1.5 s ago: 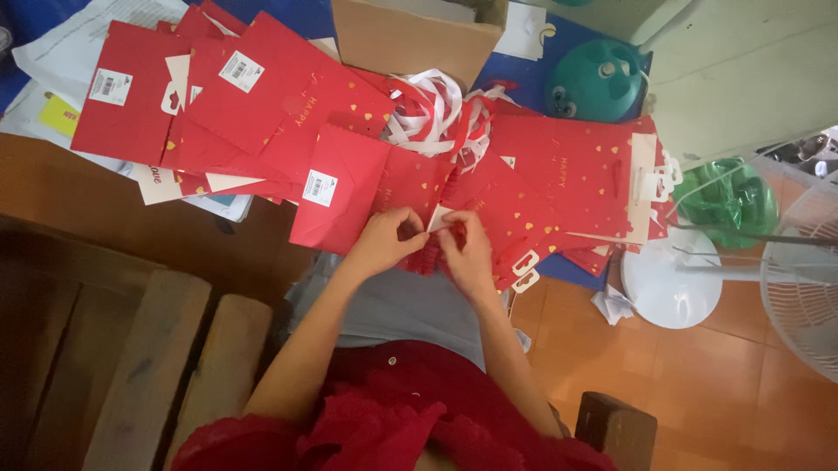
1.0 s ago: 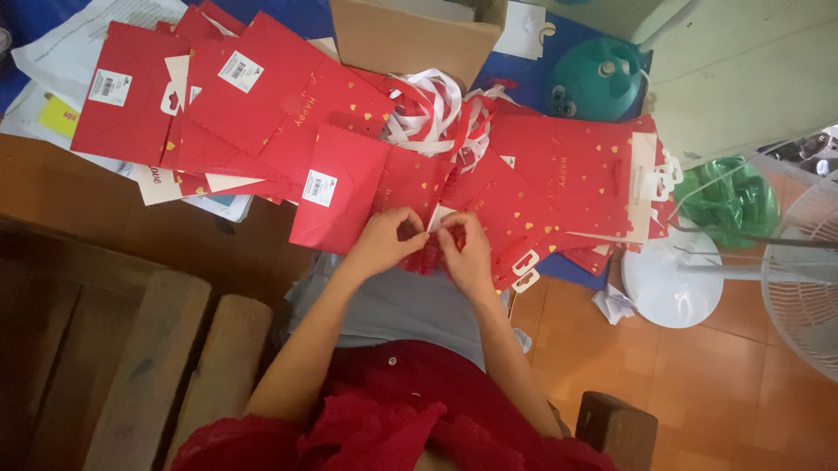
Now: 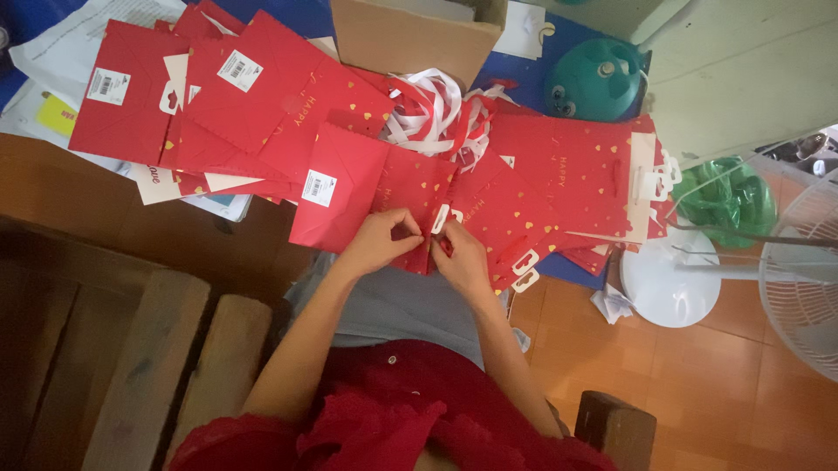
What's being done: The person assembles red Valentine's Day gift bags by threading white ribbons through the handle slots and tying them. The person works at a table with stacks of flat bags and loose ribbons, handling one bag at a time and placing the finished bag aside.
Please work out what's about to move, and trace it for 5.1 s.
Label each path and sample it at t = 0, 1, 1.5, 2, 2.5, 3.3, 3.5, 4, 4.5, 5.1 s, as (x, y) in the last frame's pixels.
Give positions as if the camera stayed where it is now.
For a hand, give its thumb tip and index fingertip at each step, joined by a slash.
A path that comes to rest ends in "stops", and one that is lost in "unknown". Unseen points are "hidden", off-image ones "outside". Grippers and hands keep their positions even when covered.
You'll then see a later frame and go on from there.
red Valentine's gift bag: (371, 199) (370, 199) (369, 198) (368, 197) (371, 197) (308, 134) (305, 141) stops
red Valentine's gift bag: (498, 216) (498, 216) (498, 216) (498, 216) (498, 216) (498, 216) (498, 216) (490, 232) (499, 235) (452, 216)
red ribbon: (511, 247) (511, 247) (511, 247) (511, 247) (511, 247) (511, 247) (511, 247) (522, 254) (535, 261) (483, 246)
left hand: (418, 240)/(415, 235) (427, 235)/(419, 230) (423, 234)/(417, 216) (421, 230)/(418, 220) (415, 221)/(410, 210) (424, 227)/(424, 221) (430, 231)/(432, 223) (505, 267)/(492, 245) (527, 278)/(515, 270) (493, 263)/(488, 259)
right hand: (433, 241)/(439, 234) (438, 241)/(441, 235) (440, 234)/(434, 227) (488, 135)/(493, 118) (457, 206)/(471, 174) (400, 150)/(413, 112) (448, 205)/(448, 180) (512, 286)/(529, 266) (528, 293)/(545, 272) (489, 262)/(501, 235)

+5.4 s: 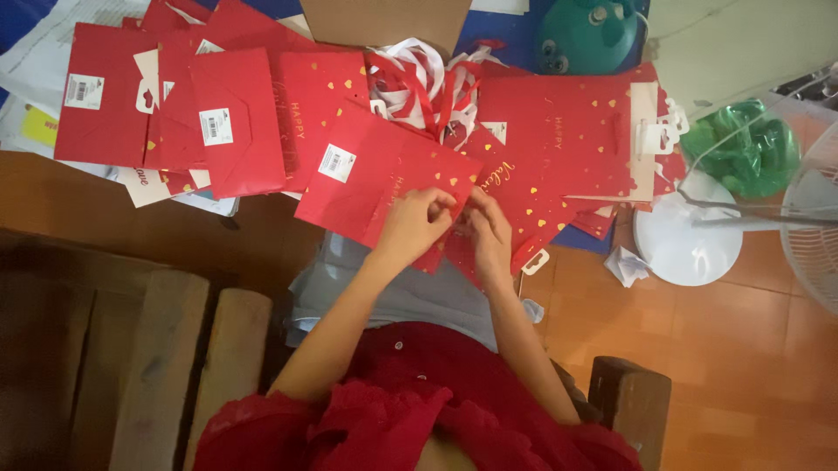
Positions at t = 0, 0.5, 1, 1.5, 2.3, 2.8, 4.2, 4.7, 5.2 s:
red ribbon: (457, 211) (422, 204) (424, 202) (417, 202) (419, 203) (418, 204) (419, 191) stops
left hand: (450, 213)/(450, 203) (439, 208)/(435, 203) (421, 204)/(419, 203) (431, 195)/(424, 191) (422, 181)/(419, 182) (428, 182)/(422, 180) (435, 186)/(428, 180) stops
right hand: (474, 213)/(469, 190) (447, 201)/(436, 188) (442, 197)/(438, 195) (446, 194)/(442, 194) (445, 194)/(441, 194) (445, 194)/(441, 194) (450, 194)/(445, 189) (451, 188)/(445, 186) (452, 187)/(446, 186)

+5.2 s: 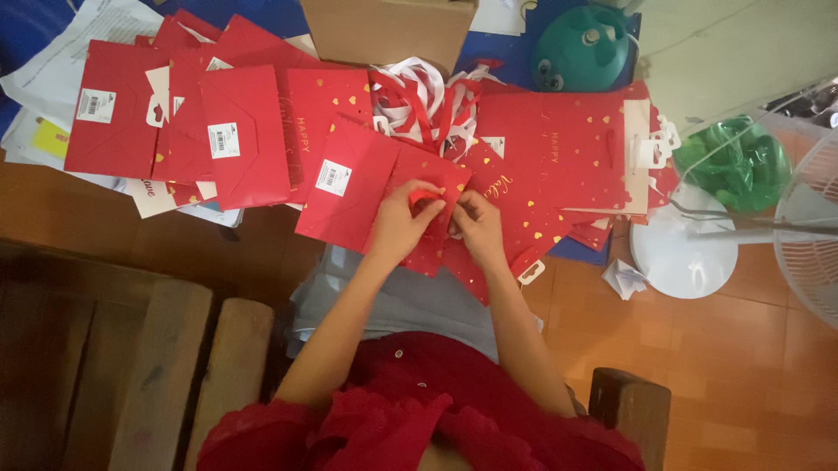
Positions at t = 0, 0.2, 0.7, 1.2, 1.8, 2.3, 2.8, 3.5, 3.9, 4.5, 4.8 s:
red ribbon: (422, 198) (422, 202) (419, 203) (420, 204) (423, 210) (426, 209) (424, 203) (400, 176) stops
left hand: (439, 202)/(432, 192) (442, 200)/(437, 195) (438, 200)/(431, 197) (441, 200)/(432, 195) (444, 202)/(434, 199) (443, 201)/(434, 196) (443, 197)/(440, 187) (446, 238)/(439, 216) (436, 240)/(430, 229) stops
right hand: (451, 198)/(445, 198) (457, 195)/(451, 196) (452, 199)/(444, 201) (450, 196)/(446, 202) (451, 199)/(447, 201) (452, 198)/(450, 199) (454, 194)/(449, 194) (460, 190)/(450, 185) (470, 206)/(459, 199) (448, 245)/(447, 232) (446, 245)/(444, 232)

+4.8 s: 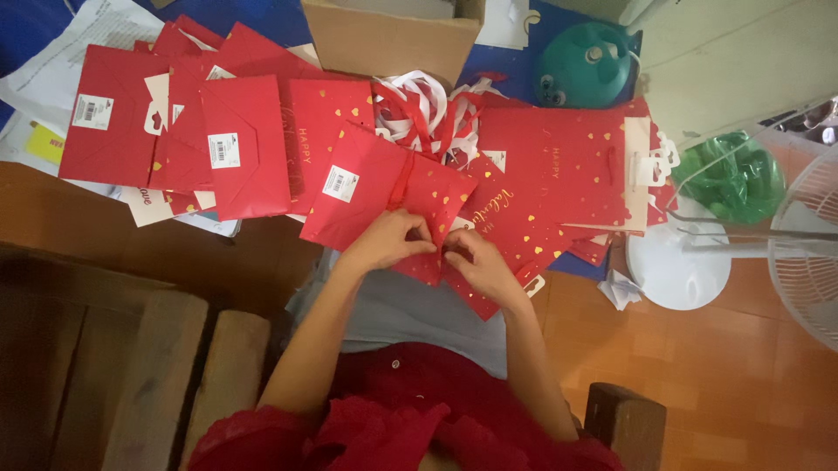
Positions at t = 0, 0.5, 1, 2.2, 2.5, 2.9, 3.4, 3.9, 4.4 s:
red ribbon: (401, 187) (401, 187) (401, 186) (402, 185) (461, 236) (450, 243) (452, 239) (454, 248) (450, 247)
right hand: (445, 257)/(443, 243) (445, 246)/(445, 241) (445, 248)/(443, 239) (443, 248)/(445, 239) (459, 233)/(459, 230) (442, 247)/(446, 238) (446, 247)/(448, 232) (456, 234)/(458, 235) (440, 247)/(443, 236)

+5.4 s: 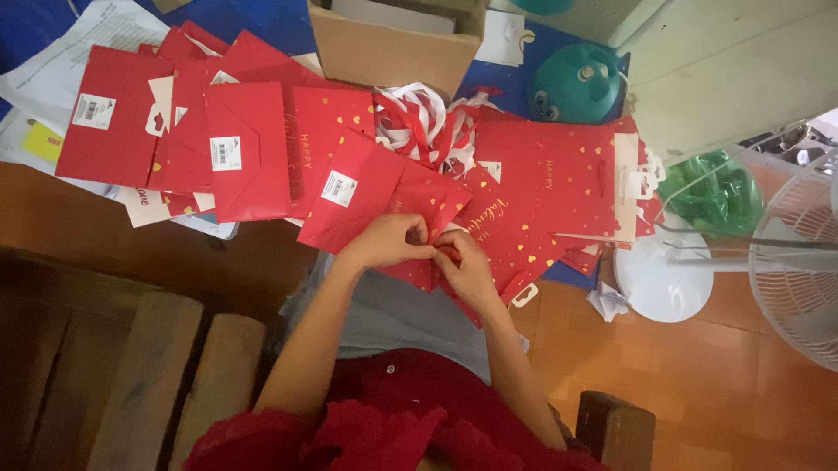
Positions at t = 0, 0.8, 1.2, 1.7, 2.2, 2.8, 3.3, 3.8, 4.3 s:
red ribbon: (446, 255) (449, 279) (447, 287) (445, 289) (444, 291) (444, 291) (444, 292) (445, 294) (441, 284)
right hand: (436, 253)/(438, 245) (449, 244)/(448, 243) (437, 254)/(440, 245) (438, 254)/(442, 247) (441, 258)/(440, 247) (441, 258)/(441, 248) (439, 260)/(440, 249) (441, 254)/(441, 246) (467, 230)/(465, 227)

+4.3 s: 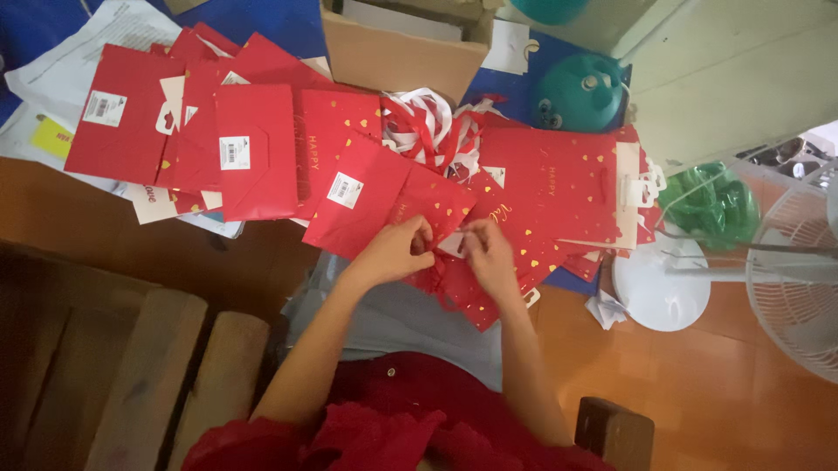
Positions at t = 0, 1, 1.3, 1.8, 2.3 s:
red Valentine's gift bag: (389, 212) (367, 195) (368, 194) (378, 209) (434, 134)
red ribbon: (441, 288) (420, 251) (424, 249) (424, 263) (488, 217)
left hand: (428, 259)/(423, 242) (406, 231)/(401, 215) (409, 231)/(403, 215) (420, 236)/(416, 220) (423, 222)/(410, 225)
right hand: (468, 235)/(466, 232) (444, 222)/(441, 202) (455, 219)/(452, 196) (452, 227)/(440, 211) (484, 195)/(488, 219)

